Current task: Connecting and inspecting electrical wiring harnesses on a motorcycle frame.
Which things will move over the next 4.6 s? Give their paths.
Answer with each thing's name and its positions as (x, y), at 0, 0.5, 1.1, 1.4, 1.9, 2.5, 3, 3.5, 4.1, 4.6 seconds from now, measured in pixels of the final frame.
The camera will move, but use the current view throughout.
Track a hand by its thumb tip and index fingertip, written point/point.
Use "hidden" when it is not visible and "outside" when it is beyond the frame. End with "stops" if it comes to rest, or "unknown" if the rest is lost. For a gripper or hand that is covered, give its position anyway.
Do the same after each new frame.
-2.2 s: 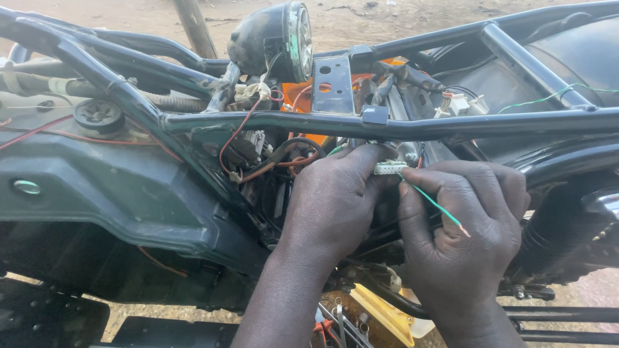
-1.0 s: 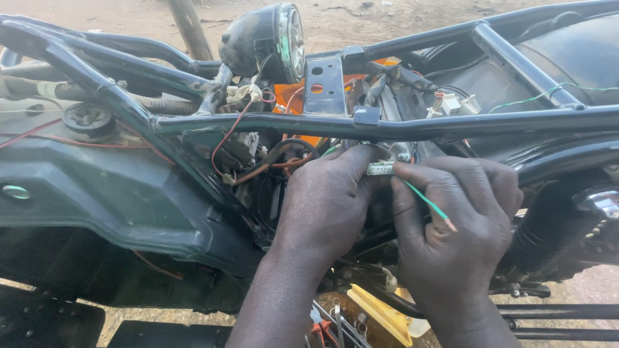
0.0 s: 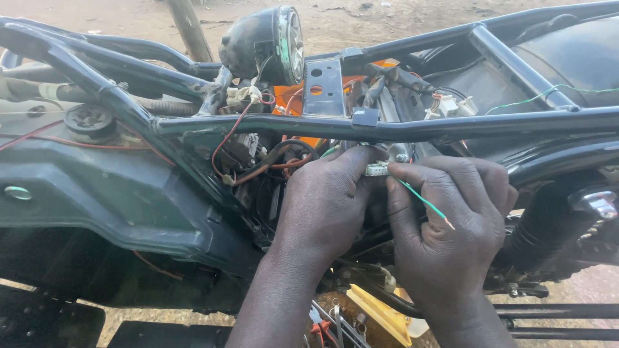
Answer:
short green wire with stripped ends: (426, 201) (436, 200) (428, 201) (438, 202) (429, 203) (433, 203) (429, 204) (437, 202) (428, 204) (431, 202)
left hand: (376, 179)/(383, 160) (379, 178)/(381, 161) (375, 178)/(381, 162) (382, 179)/(381, 161) (377, 179)/(379, 163) (370, 179)/(376, 165) (374, 179)/(380, 163) (374, 179)/(378, 167) (376, 181)/(381, 166) (375, 179)/(373, 172)

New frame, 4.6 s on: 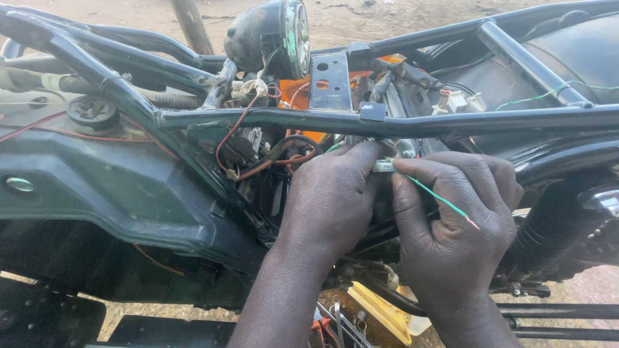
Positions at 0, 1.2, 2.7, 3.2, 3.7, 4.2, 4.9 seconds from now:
short green wire with stripped ends: (439, 198) (441, 200) (440, 203) (434, 205) (440, 200) (426, 203) (443, 198)
right hand: (403, 166)/(396, 167) (402, 168)/(397, 169) (398, 170)/(394, 169) (397, 169)/(392, 172) (398, 167)/(396, 165) (390, 164)/(385, 165) (403, 169)/(398, 171)

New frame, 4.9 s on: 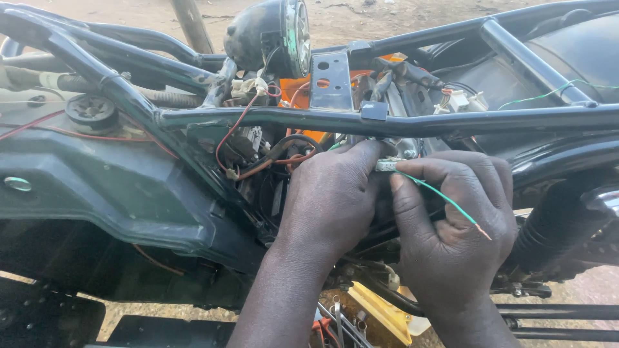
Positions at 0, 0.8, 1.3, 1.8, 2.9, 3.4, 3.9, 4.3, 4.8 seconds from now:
short green wire with stripped ends: (445, 197) (435, 200) (429, 202) (433, 204) (428, 204) (428, 205) (428, 205) (428, 204) (459, 201)
left hand: (384, 174)/(373, 171) (380, 177)/(378, 168) (381, 174)/(378, 170) (379, 176)/(376, 172) (380, 174)/(375, 169) (380, 173)/(373, 172) (380, 175)/(373, 174) (381, 176)/(377, 170) (397, 171)/(399, 152)
right hand: (404, 169)/(400, 170) (395, 171)/(394, 171) (388, 168)/(388, 171) (392, 167)/(390, 169) (390, 168)/(387, 173) (391, 166)/(388, 173) (391, 168)/(390, 173) (390, 166)/(387, 170) (412, 169)/(416, 170)

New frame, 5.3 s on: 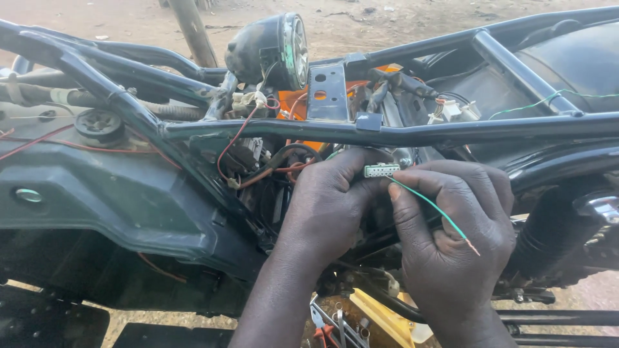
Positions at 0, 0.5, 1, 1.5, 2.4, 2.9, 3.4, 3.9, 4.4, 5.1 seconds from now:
short green wire with stripped ends: (438, 209) (432, 208) (425, 212) (445, 209) (422, 212) (428, 214) (439, 210) (430, 207) (425, 206) (437, 206)
left hand: (391, 182)/(395, 168) (387, 184)/(396, 167) (384, 183)/(393, 176) (391, 184)/(394, 174) (380, 182)/(393, 176) (382, 184)/(391, 181) (391, 185)/(395, 167) stops
right hand: (396, 176)/(398, 178) (393, 177)/(393, 182) (390, 177)/(388, 178) (399, 178)/(401, 179) (387, 178)/(385, 179) (388, 178)/(387, 179) (399, 179)/(399, 179) (397, 180)/(397, 183) (391, 176)/(389, 178) (397, 174)/(398, 174)

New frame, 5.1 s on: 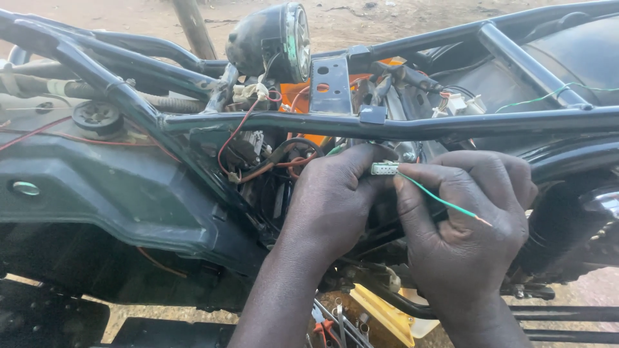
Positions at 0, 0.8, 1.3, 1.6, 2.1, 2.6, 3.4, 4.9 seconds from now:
short green wire with stripped ends: (441, 200) (425, 203) (448, 202) (439, 201) (422, 213) (426, 204) (438, 207) (446, 209)
right hand: (401, 168)/(402, 168) (393, 164)/(395, 171) (407, 168)/(407, 170) (401, 169)/(401, 173) (395, 166)/(397, 172) (395, 170)/(398, 178) (406, 167)/(409, 176) (411, 173)/(412, 178)

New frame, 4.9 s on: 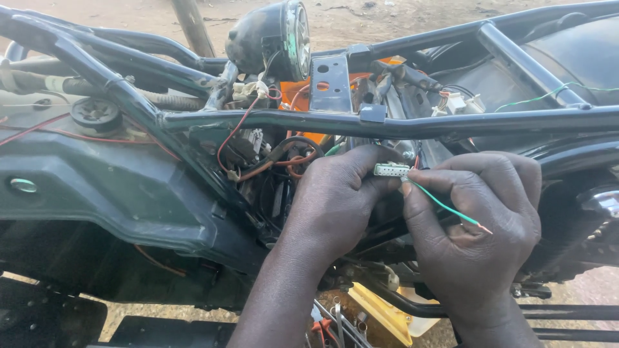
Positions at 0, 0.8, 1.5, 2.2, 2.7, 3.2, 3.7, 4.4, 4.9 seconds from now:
short green wire with stripped ends: (445, 207) (432, 212) (461, 208) (444, 203) (447, 204) (434, 203) (467, 206) (453, 203) (440, 203)
right hand: (410, 171)/(411, 176) (408, 168)/(406, 179) (419, 173)/(420, 180) (412, 171)/(414, 176) (413, 172)/(415, 176) (410, 169)/(410, 177) (419, 181)/(422, 187) (418, 174)/(419, 177) (412, 170)/(410, 174)

